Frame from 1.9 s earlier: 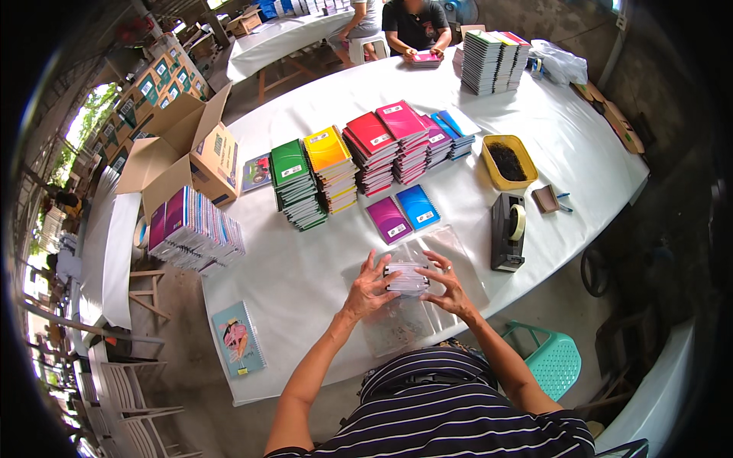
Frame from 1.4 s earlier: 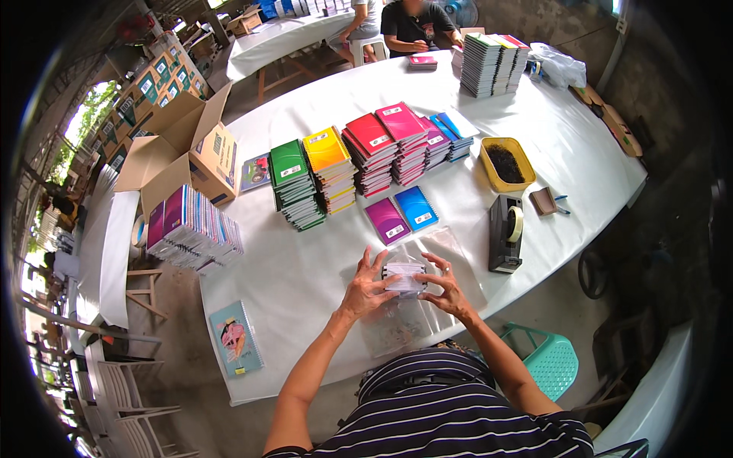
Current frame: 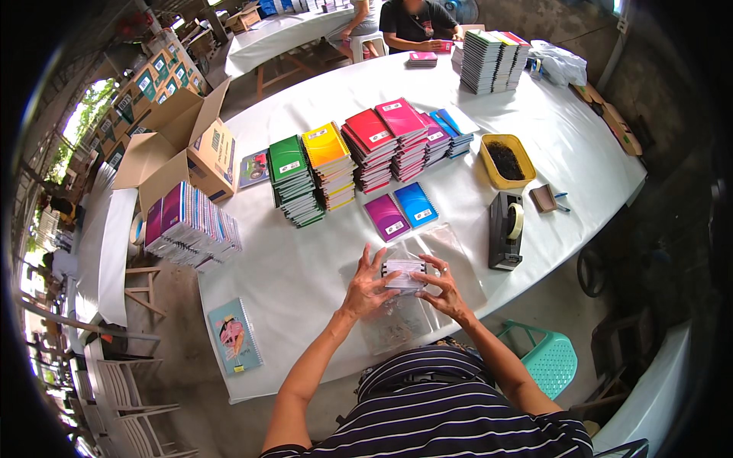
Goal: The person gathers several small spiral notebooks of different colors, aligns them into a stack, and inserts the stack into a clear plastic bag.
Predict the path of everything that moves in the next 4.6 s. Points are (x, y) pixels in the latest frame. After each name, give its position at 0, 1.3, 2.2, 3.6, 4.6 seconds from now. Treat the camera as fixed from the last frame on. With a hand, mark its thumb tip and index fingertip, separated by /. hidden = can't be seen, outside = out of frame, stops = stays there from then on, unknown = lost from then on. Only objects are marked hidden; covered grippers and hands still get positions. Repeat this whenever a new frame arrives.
left hand: (396, 293)/(401, 276) (394, 278)/(403, 267) (400, 281)/(409, 267) (388, 295)/(408, 273) (392, 296)/(410, 274)
right hand: (415, 298)/(412, 275) (415, 281)/(413, 272) (414, 281)/(411, 272) (522, 264)/(519, 257) (407, 298)/(409, 306)

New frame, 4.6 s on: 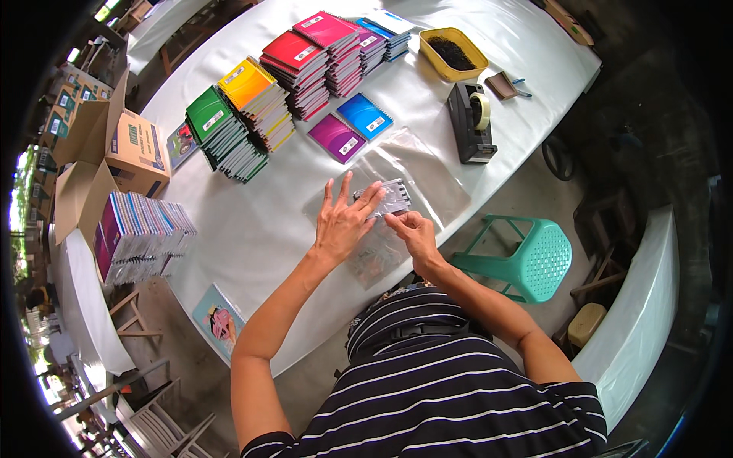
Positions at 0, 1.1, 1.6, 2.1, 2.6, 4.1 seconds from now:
plastic-wrapped notebook bundle with purple cover: (388, 198) (378, 199) (386, 217) (162, 185) (101, 249) (95, 259)
purple spiral notebook: (368, 38) (368, 38) hidden hidden hidden (389, 12)
left hand: (370, 220)/(383, 190) (379, 177)/(385, 176) (368, 217)/(352, 192) (100, 295)/(103, 285) (82, 272)/(88, 251) (335, 155)/(327, 152)
right hand: (386, 217)/(391, 225) (382, 227)/(393, 234) (399, 205)/(397, 201) (161, 173)/(164, 151) (100, 253)/(101, 226) (400, 19)/(401, 19)

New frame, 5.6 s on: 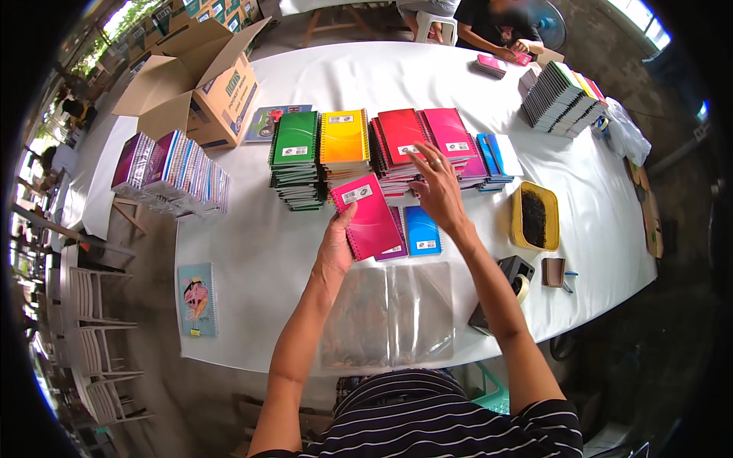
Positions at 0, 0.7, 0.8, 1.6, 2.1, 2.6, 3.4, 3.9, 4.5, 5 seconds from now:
pink spiral notebook: (366, 216) (343, 241) (340, 244) (298, 219) hidden hidden hidden hidden hidden hidden
red spiral notebook: (402, 135) (355, 220) (343, 208) (328, 234) (329, 225) (332, 246) (342, 266) (382, 261) hidden hidden
yellow spiral notebook: (344, 136) (344, 136) (344, 136) (344, 136) (327, 162) (303, 229) (305, 230) (342, 218) (341, 218) (335, 216)
green spiral notebook: (295, 137) (295, 137) (295, 137) (295, 137) (295, 137) (298, 137) (331, 226) (372, 223) (380, 209) (397, 248)
pink spiral notebook: (448, 133) (448, 133) (448, 133) (448, 133) (448, 133) (448, 133) (448, 133) (459, 128) (369, 249) (366, 275)
red spiral notebook: hidden (400, 140) (400, 140) (400, 140) (400, 140) (400, 140) (400, 140) (400, 140) (401, 137) (355, 233)
left hand: (351, 202)/(365, 195) (344, 213)/(358, 205) (329, 209)/(342, 199) (321, 232)/(323, 216) (279, 216)/(319, 202) (284, 224)/(298, 217) (320, 231)/(326, 217) (354, 219)/(361, 211) (348, 231)/(371, 226) (328, 226)/(360, 220)
right hand: (415, 180)/(411, 157) (386, 252)/(369, 246) (378, 216)/(365, 202) (350, 211)/(357, 196) (353, 196)/(339, 186) (313, 158)/(306, 150) (363, 258)/(351, 250) (476, 130)/(483, 129) (417, 169)/(404, 150) (384, 207)/(369, 212)

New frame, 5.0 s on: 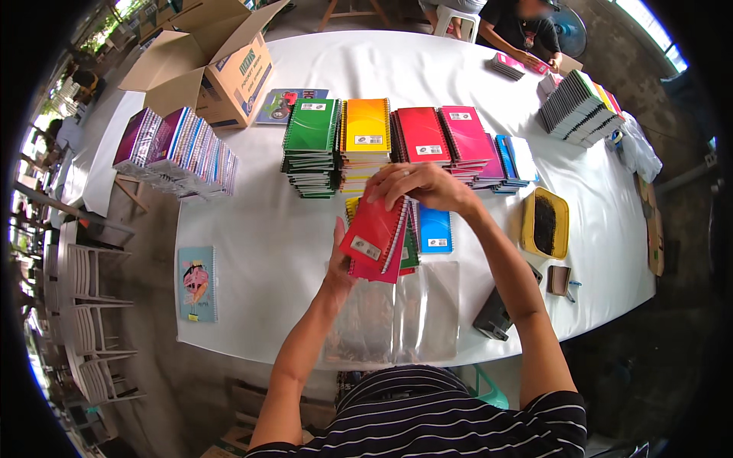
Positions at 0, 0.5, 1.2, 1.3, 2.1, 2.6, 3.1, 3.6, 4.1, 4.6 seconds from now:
yellow spiral notebook: (350, 207) (321, 214) (299, 223) (297, 226) (361, 230) hidden hidden hidden hidden hidden
green spiral notebook: (411, 245) (384, 246) hidden hidden hidden hidden hidden hidden hidden hidden
pink spiral notebook: (378, 270) (352, 265) hidden hidden hidden hidden hidden hidden hidden hidden
red spiral notebook: (373, 228) (355, 218) (325, 199) (322, 201) (390, 217) hidden hidden hidden hidden hidden
yellow spiral notebook: (366, 125) (362, 129) (336, 241) (334, 242) (365, 242) (391, 275) hidden hidden hidden hidden
green spiral notebook: (312, 124) (312, 124) (315, 125) (312, 128) (391, 264) (401, 287) hidden hidden hidden hidden
blue spiral notebook: (518, 158) (518, 158) (518, 158) (518, 158) (514, 157) (446, 292) (422, 322) (393, 326) (395, 324) (390, 304)
left hand: (342, 217)/(375, 213) (318, 226)/(353, 222) (305, 233)/(324, 223) (302, 237)/(323, 226) (363, 246)/(383, 243) (364, 265)/(409, 264) (406, 339)/(394, 278) (387, 327)/(379, 280) (382, 325)/(376, 289) (375, 301)/(374, 293)
right hand: (404, 203)/(389, 207) (394, 145)/(375, 132) (322, 152)/(310, 140) (326, 146)/(310, 137) (514, 169)/(532, 168) (435, 264)/(423, 259) (408, 338)/(424, 291) (395, 331)/(411, 292) (397, 327)/(411, 293) (400, 302)/(418, 296)

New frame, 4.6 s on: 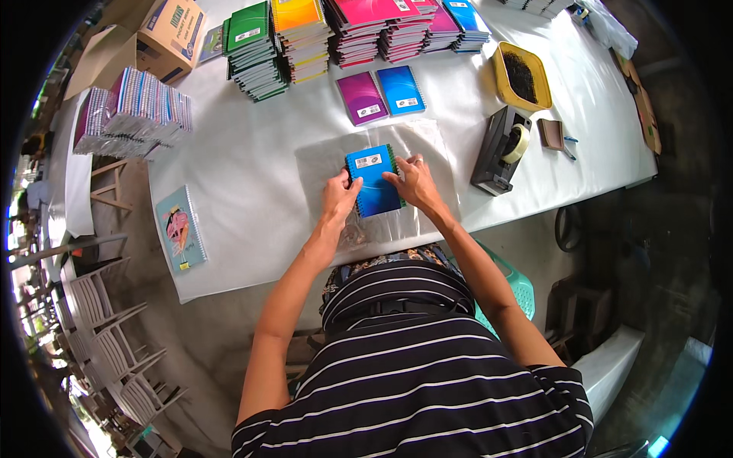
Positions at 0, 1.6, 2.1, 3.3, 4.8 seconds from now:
left hand: (357, 182)/(355, 175) (372, 179)/(344, 153) (380, 180)/(367, 155) (379, 193)/(344, 156) (332, 229)/(314, 218)
right hand: (382, 172)/(401, 164) (453, 185)/(455, 180) (386, 192)/(395, 180) (364, 117)/(363, 110) (391, 195)/(376, 189)

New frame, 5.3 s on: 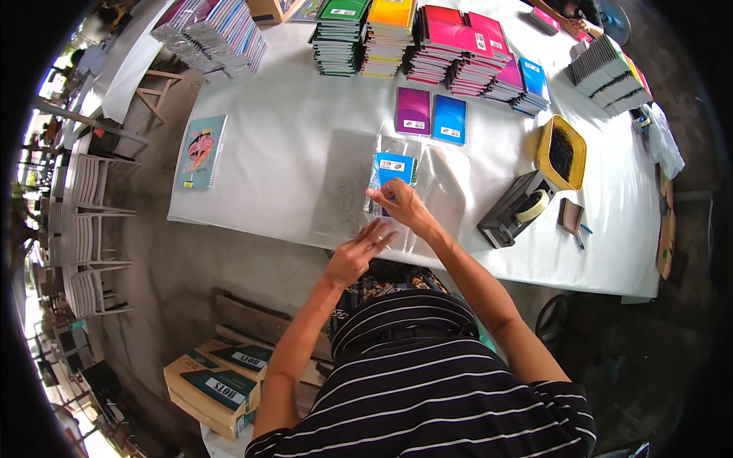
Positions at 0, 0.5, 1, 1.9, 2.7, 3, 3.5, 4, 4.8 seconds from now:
left hand: (364, 244)/(388, 228) (382, 179)/(371, 166) (376, 180)/(371, 182) (370, 187)/(360, 170) (378, 169)/(407, 162) (384, 178)/(403, 182) (388, 184)/(409, 185) (390, 185)/(412, 183) (400, 181)/(427, 176)
right hand: (371, 193)/(383, 199) (381, 200)/(387, 200) (378, 202)/(388, 205) (378, 204)/(382, 203) (379, 199)/(385, 200) (381, 201)/(386, 204) (426, 224)/(400, 200) (415, 224)/(393, 203) (420, 227)/(395, 204)

